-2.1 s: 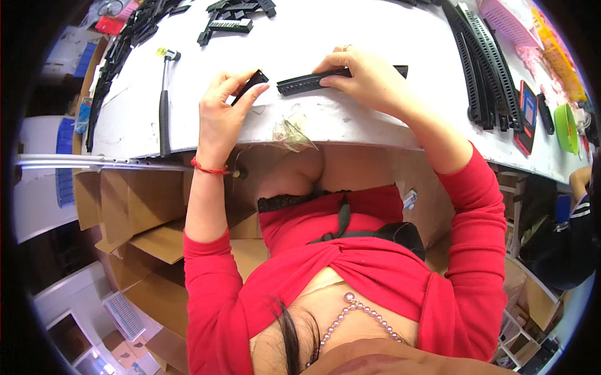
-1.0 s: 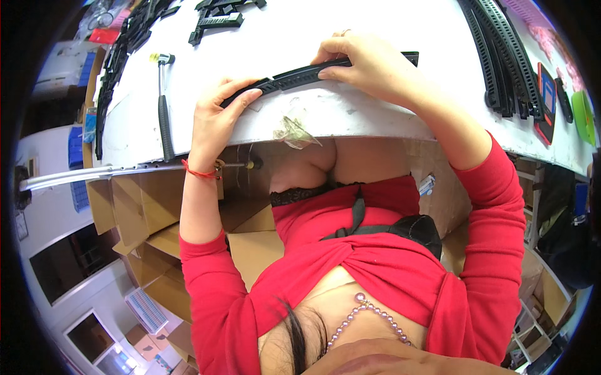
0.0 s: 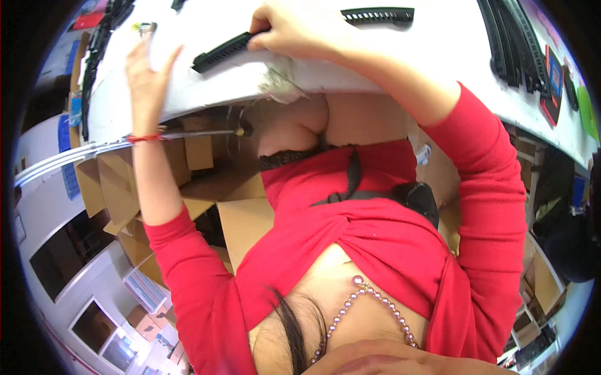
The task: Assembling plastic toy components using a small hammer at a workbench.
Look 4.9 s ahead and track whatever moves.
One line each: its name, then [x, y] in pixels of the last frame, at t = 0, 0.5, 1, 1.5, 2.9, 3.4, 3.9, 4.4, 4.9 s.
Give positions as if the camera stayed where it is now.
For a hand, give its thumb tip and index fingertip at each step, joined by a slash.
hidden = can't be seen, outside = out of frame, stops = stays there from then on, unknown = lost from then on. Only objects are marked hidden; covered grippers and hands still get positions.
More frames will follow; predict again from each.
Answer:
small hammer with black grip: [146, 37] [157, 89] [188, 84] [144, 62] [138, 78] [138, 78] [138, 78] [138, 78] [132, 91]
long black plastic rail: hidden hidden hidden hidden outside [336, 18] [330, 22] stops
short black plastic rail piece: outside outside outside outside outside [212, 46] [222, 47] [221, 46] [218, 49]
left hand: [171, 61]/[150, 49] [168, 119]/[151, 90] [184, 122]/[174, 89] [149, 76]/[139, 60] outside [222, 50]/[222, 35] [231, 55]/[235, 41] [178, 52]/[160, 37] [160, 132]/[140, 102]

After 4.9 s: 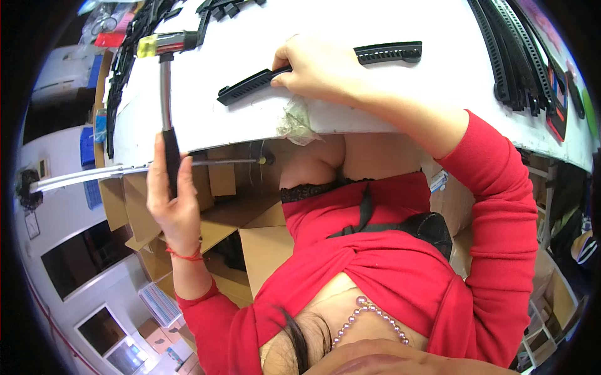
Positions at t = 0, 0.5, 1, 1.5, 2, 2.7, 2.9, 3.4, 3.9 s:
small hammer with black grip: [167, 120] [188, 101] [172, 95] [170, 109] stops
long black plastic rail: [346, 57] [348, 56] [529, 25] hidden hidden hidden hidden hidden hidden
left hand: [193, 158]/[174, 129] [188, 143]/[177, 117] [176, 117]/[164, 104] [307, 195]/[304, 187] [304, 195]/[302, 183] [354, 165]/[355, 156] [365, 186]/[371, 175] [379, 177]/[379, 169] [364, 161]/[364, 161]
right hand: [278, 83]/[280, 67] [280, 80]/[283, 63] outside [399, 169]/[397, 162] [405, 200]/[414, 185] [402, 192]/[404, 185] [411, 200]/[415, 199] [378, 142]/[386, 144] [386, 160]/[397, 154]

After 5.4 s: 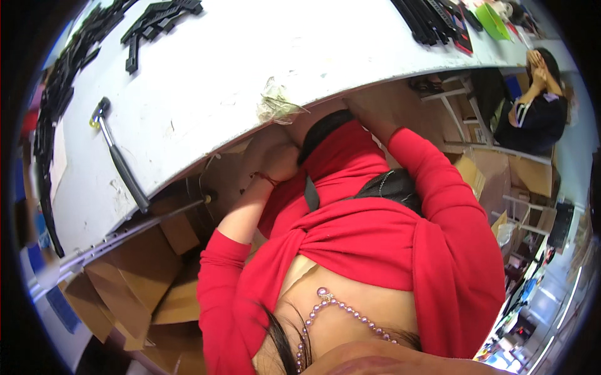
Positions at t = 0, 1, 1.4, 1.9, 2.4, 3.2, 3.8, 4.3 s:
left hand: [296, 160]/[296, 159] [256, 204]/[252, 196] [214, 180]/[213, 177] [245, 208]/[239, 197] [224, 188]/[223, 183] [241, 175]/[239, 172] [221, 163]/[216, 158] [173, 169]/[163, 155]
right hand: [334, 100]/[337, 97] [304, 154]/[298, 150] [278, 191]/[271, 179] [293, 182]/[287, 173] [272, 153]/[275, 148] [358, 137]/[357, 131] [339, 88]/[336, 80] [369, 140]/[348, 130]

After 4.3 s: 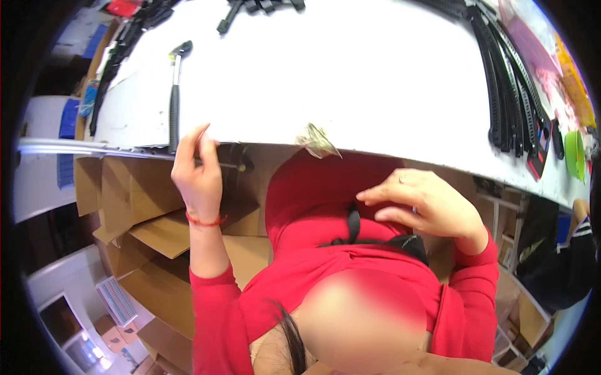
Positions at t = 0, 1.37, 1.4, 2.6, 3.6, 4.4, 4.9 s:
small hammer with black grip: [175, 94] [175, 94] [175, 94] [175, 94] [175, 94] [175, 94] [177, 114]
long black plastic rail: hidden [422, 13] [421, 15] [380, 80] [377, 91] [371, 88] [376, 85]
short black plastic rail piece: hidden [294, 39] [296, 41] [272, 79] [271, 87] [273, 89] [277, 79]
left hand: [205, 137]/[203, 121] [292, 52]/[279, 32] [294, 53]/[280, 35] [271, 83]/[275, 72] [272, 90]/[276, 78] [270, 93]/[278, 73] [183, 134]/[177, 116]
right hand: [380, 212]/[367, 191] [390, 9]/outside [389, 10]/outside [337, 84]/[334, 71] [337, 92]/[328, 73] [308, 92]/[310, 79] [310, 86]/[315, 74]

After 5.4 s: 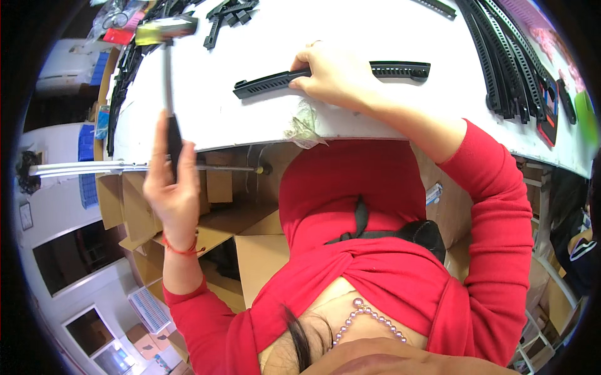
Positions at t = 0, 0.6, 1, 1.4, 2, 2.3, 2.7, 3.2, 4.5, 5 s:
long black plastic rail: [359, 70] outside hidden hidden hidden hidden hidden hidden hidden hidden
short black plastic rail piece: [262, 84] outside hidden hidden hidden hidden hidden hidden hidden hidden
long black plastic rail: [432, 4] [432, 4] [432, 4] [362, 11] [359, 1] outside [358, 16] [353, 53] [366, 64] [365, 64]
short black plastic rail piece: hidden hidden hidden hidden [224, 14] [240, 10] [254, 51] [247, 84] [237, 85] [236, 86]
left hand: [200, 153]/[186, 120] [180, 122]/[170, 106] [222, 58]/[216, 37] [234, 22]/[235, 2] [228, 8]/outside [250, 5]/outside [260, 56]/[260, 29] [261, 89]/[257, 69] [250, 82]/[245, 64] [249, 82]/[244, 64]
right hand: [291, 86]/[294, 73] outside outside [354, 21]/[351, 9] [317, 52]/[304, 27] [307, 44]/[294, 5] [308, 60]/[308, 44] [317, 77]/[315, 66] [302, 106]/[298, 92] [302, 94]/[295, 85]

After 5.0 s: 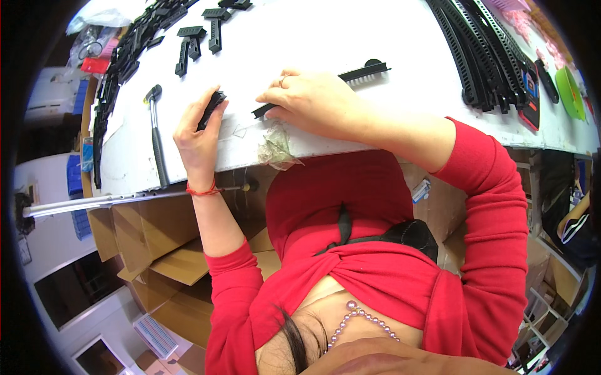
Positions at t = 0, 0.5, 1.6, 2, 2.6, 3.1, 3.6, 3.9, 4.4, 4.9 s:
long black plastic rail: [321, 86] [323, 90] [287, 71] [265, 73] [271, 64] [274, 66] [273, 77] stops
short black plastic rail piece: [210, 110] [211, 109] [222, 95] stops
left hand: [223, 104]/[216, 87] [222, 104]/[216, 87] [249, 113]/[243, 91] [214, 109]/[221, 100] [229, 109]/[219, 91] [231, 108]/[222, 91] [205, 108]/[213, 102] [205, 107]/[214, 97] stops
right hand: [276, 111]/[268, 103] [278, 119]/[268, 109] [276, 95]/[258, 89] [279, 74]/[248, 62] [278, 73]/[250, 54] [280, 70]/[256, 53] [271, 85]/[246, 74] [269, 82]/[246, 69] [274, 81]/[252, 70] [270, 82]/[247, 73]

